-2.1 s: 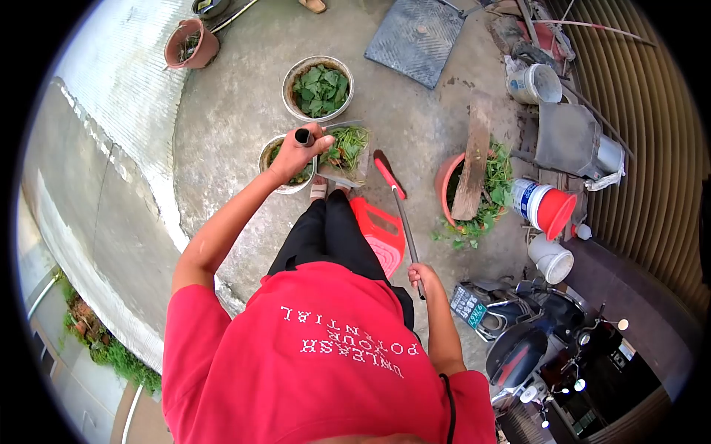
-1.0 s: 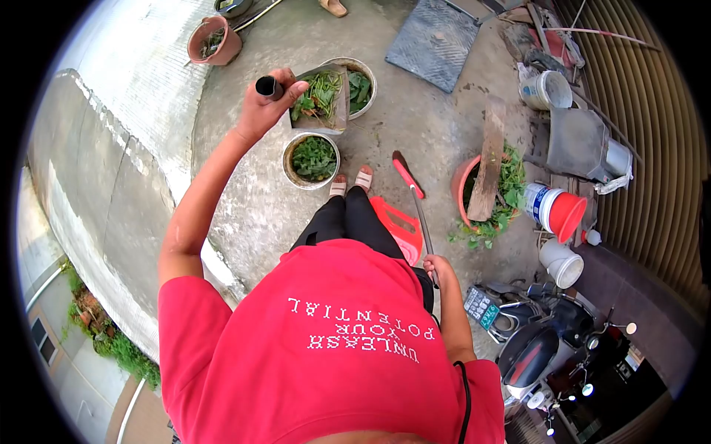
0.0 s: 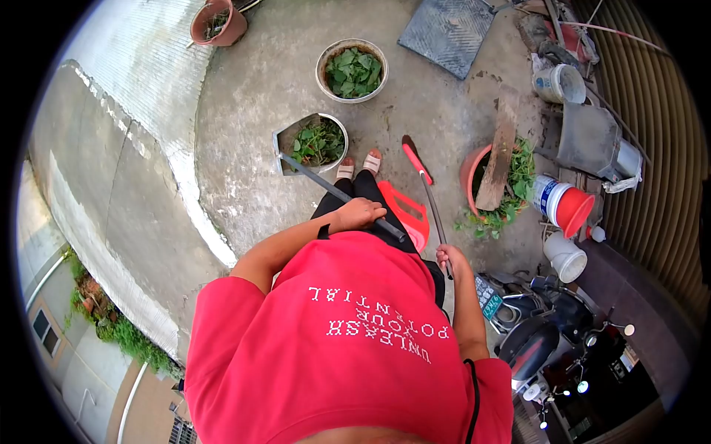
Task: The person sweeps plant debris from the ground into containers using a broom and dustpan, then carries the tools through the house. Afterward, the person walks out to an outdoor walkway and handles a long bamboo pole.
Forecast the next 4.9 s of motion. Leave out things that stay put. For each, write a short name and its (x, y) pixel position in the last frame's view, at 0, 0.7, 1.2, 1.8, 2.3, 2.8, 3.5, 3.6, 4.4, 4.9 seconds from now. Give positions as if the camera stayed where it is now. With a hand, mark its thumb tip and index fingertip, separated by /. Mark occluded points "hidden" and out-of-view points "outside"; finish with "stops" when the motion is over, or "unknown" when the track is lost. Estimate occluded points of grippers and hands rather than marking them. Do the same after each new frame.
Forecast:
red broom with metal handle: (422, 173) (422, 172) (393, 142) (429, 154) (425, 139) (444, 93) (468, 135) (480, 134) (476, 174) (448, 158)
long-handled metal dustpan: (298, 148) (294, 147) (315, 153) (351, 167) (401, 156) (432, 154) (426, 154) (426, 153) (413, 159) (395, 166)
left hand: (375, 221)/(378, 216) (374, 224)/(378, 220) (378, 228)/(389, 222) (405, 227)/(415, 220) (436, 222)/(435, 218) (440, 206)/(433, 205) (426, 186)/(418, 183) (420, 182)/(411, 181) (401, 185)/(392, 183) (382, 190)/(374, 189)
right hand: (439, 248)/(444, 251) (432, 253)/(433, 255) (423, 228)/(425, 227) (437, 236)/(440, 233) (433, 216)/(436, 217) (446, 167)/(450, 170) (477, 225)/(479, 225) (472, 218)/(476, 218) (452, 250)/(454, 247) (422, 251)/(427, 248)

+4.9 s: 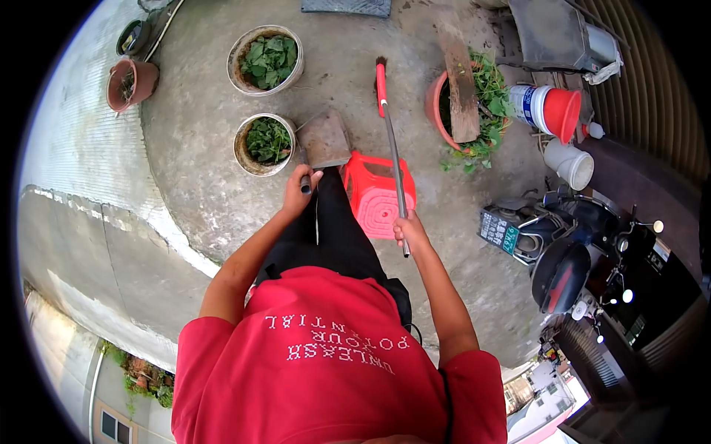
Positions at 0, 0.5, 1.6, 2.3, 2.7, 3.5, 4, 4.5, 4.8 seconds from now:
red broom with metal handle: (384, 104) (336, 119) (343, 108) (376, 56) (381, 93) (362, 119) (367, 87) (396, 119) (355, 140)
long-handled metal dustpan: (323, 141) (320, 152) (321, 151) (327, 134) (324, 116) (319, 114) (312, 115) (308, 116) (307, 119)
left hand: (320, 174)/(311, 176) (306, 204)/(296, 205) (324, 213)/(315, 207) (334, 165)/(325, 167) (327, 144)/(320, 147) (299, 129)/(296, 136) (294, 135)/(292, 140) stops
right hand: (395, 222)/(401, 216) (407, 211)/(405, 202) (411, 196)/(411, 189) (412, 140)/(419, 142) (446, 179)/(453, 176) (454, 216)/(455, 212) (442, 185)/(446, 175) (418, 227)/(422, 224) (421, 245)/(425, 240)

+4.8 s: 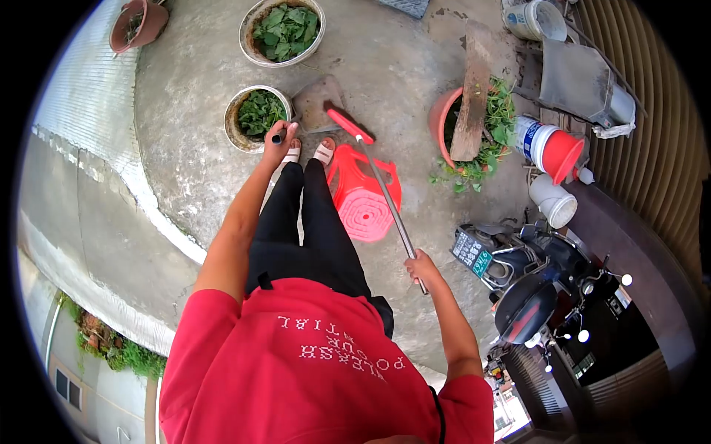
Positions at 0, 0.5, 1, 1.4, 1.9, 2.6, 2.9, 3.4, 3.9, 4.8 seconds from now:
red broom with metal handle: (360, 140) (408, 165) (359, 148) (415, 100) (391, 94) (368, 122) (337, 171) (325, 140) (348, 165) (305, 170)
long-handled metal dustpan: (317, 107) (313, 112) (320, 121) (337, 140) (323, 176) (308, 184) (307, 189) (280, 197) (268, 205) (255, 218)
left hand: (295, 126)/(291, 129) (298, 148)/(292, 146) (304, 152)/(297, 155) (322, 186)/(316, 187) (305, 202)/(305, 208) (295, 223)/(295, 226) (288, 220)/(288, 226) (274, 234)/(274, 237) (262, 238)/(261, 241) (254, 245)/(256, 246)
right hand: (405, 263)/(410, 259) (385, 252)/(389, 254) (413, 266)/(416, 262) (427, 214)/(433, 213) (428, 205)/(431, 199) (418, 231)/(421, 224) (432, 249)/(433, 241) (395, 239)/(398, 230) (400, 275)/(405, 268) (376, 259)/(377, 251)

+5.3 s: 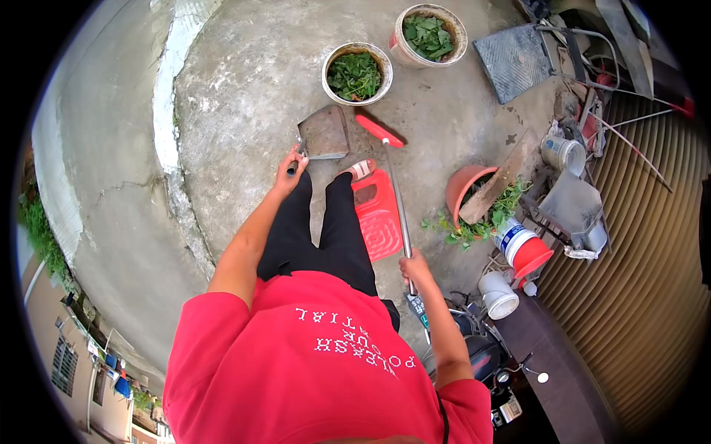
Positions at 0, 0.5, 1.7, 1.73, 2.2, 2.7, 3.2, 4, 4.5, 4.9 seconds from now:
red broom with metal handle: (386, 142) (350, 136) (226, 88) (224, 82) outside outside outside outside outside outside
long-handled metal dustpan: (323, 133) (305, 133) (216, 131) (213, 130) (200, 79) outside outside outside outside outside
left hand: (306, 160)/(302, 162) (294, 152)/(290, 157) (208, 158)/(209, 166) (206, 158)/(207, 165) (170, 107)/(170, 116) outside outside stops
right hand: (401, 261)/(406, 255) (416, 267)/(420, 259) (337, 212)/(347, 202) (336, 204)/(346, 194) (335, 57)/(344, 52) outside outside outside outside outside

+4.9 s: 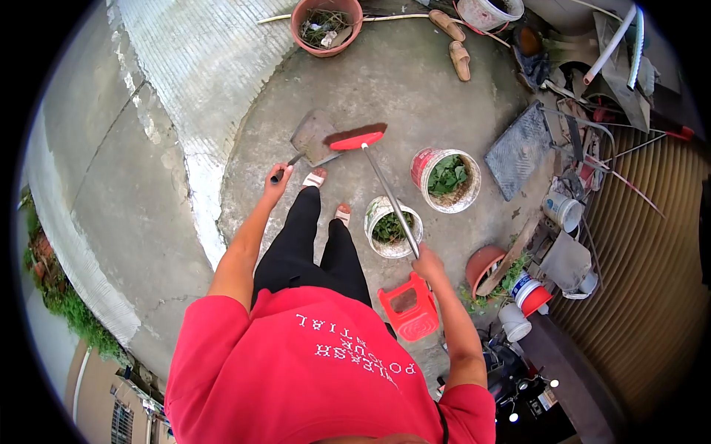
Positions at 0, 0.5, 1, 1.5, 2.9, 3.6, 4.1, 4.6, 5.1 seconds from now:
red broom with metal handle: (364, 147) (391, 166) (391, 185) (390, 183) (412, 235) (348, 358) (309, 365) (325, 365) (333, 384)
long-handled metal dustpan: (315, 139) (303, 150) (288, 118) (315, 4) (335, 137) (319, 299) (363, 334) (386, 350) (388, 365)
left hand: (291, 169)/(288, 170) (301, 154)/(291, 159) (339, 74)/(305, 70) (355, 106)/(356, 98) (291, 230)/(291, 227) (321, 317)/(320, 309) (343, 348)/(343, 344) (367, 368)/(366, 363) (371, 380)/(371, 375)
right hand: (418, 260)/(421, 253) (399, 277)/(403, 272) (397, 277)/(399, 276) (386, 281)/(390, 279) (379, 302)/(377, 303) (311, 364)/(306, 366) (281, 373)/(280, 377) (289, 382)/(287, 384) (300, 391)/(299, 392)

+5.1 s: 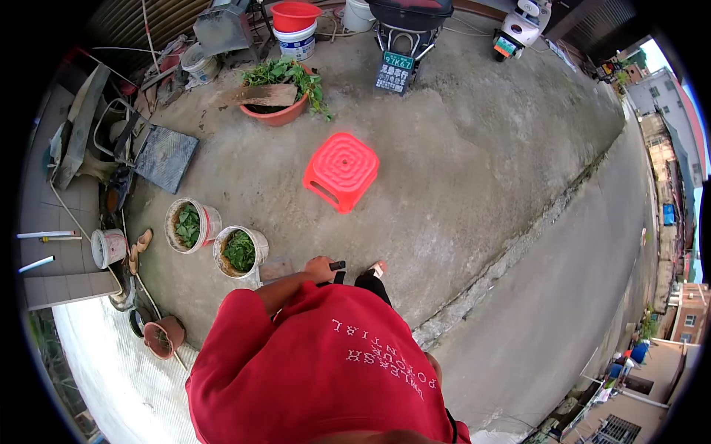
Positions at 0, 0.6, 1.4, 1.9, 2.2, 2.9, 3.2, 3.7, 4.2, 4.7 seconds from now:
red broom with metal handle: (403, 301) (466, 267) (538, 209) (564, 184) (572, 138) (555, 74) (541, 48) (516, 14) outside outside
long-handled metal dustpan: (277, 272) (367, 223) (500, 148) (535, 124) (539, 107) (530, 73) (530, 57) (505, 29) (498, 1) outside
left hand: (336, 272)/(333, 272) (418, 246)/(417, 242) (518, 173)/(513, 171) (549, 150)/(545, 148) (553, 123)/(550, 122) (546, 84)/(542, 85) (543, 66)/(541, 66) (521, 36)/(520, 37) (516, 12)/(515, 11) (507, 4)/(507, 4)
right hand: (415, 350)/(415, 353) (493, 310)/(491, 305) (536, 263)/(537, 262) (573, 193)/(574, 193) (580, 162)/(579, 161) (571, 93)/(574, 94) (560, 66)/(561, 67) (542, 31)/(543, 32) (527, 10)/(530, 11) (518, 1)/(520, 2)

